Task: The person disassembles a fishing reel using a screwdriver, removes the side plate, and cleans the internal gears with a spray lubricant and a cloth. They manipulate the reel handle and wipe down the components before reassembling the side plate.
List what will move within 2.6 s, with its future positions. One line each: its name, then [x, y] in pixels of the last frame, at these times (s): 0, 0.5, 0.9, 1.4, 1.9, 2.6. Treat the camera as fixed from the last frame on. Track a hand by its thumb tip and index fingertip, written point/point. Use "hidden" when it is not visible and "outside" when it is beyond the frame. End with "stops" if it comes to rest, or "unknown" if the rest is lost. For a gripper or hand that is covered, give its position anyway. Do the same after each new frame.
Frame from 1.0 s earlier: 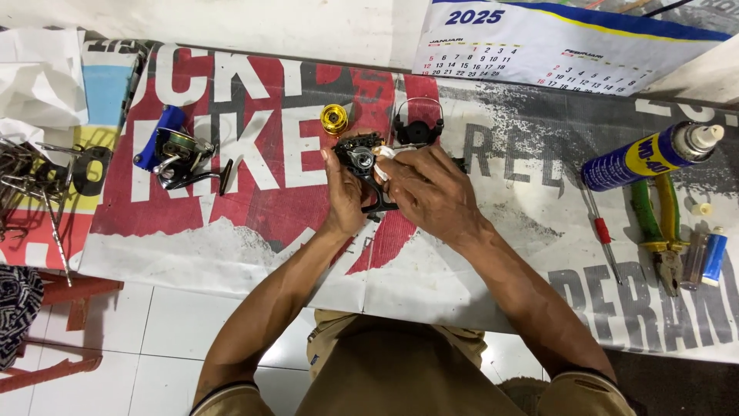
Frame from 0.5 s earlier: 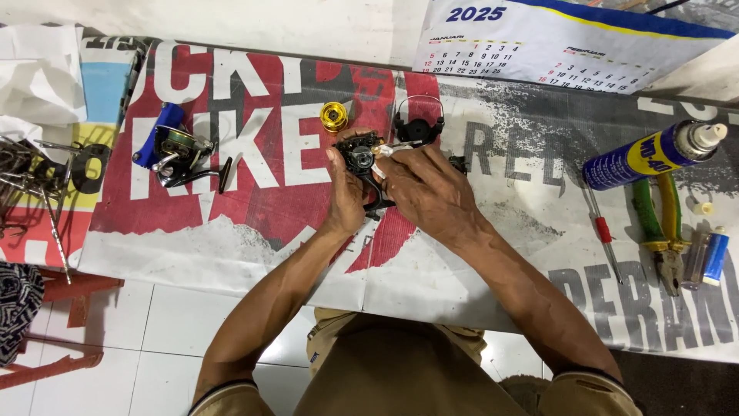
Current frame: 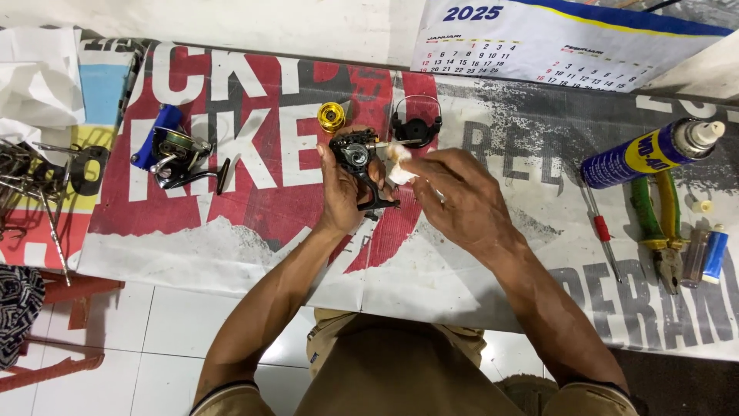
small stained white cloth: [398, 165] [390, 158] [374, 152] [381, 148] [386, 154] [381, 157]
left hand: [315, 147]/[375, 171] [320, 142]/[368, 162] [326, 153]/[357, 131] [333, 154]/[376, 170] [325, 133]/[383, 149] [353, 171]/[330, 146]
right hand: [421, 176]/[405, 163] [406, 159]/[393, 154] [375, 167]/[374, 151] [383, 176]/[384, 170] [384, 183]/[378, 159] [390, 170]/[381, 155]

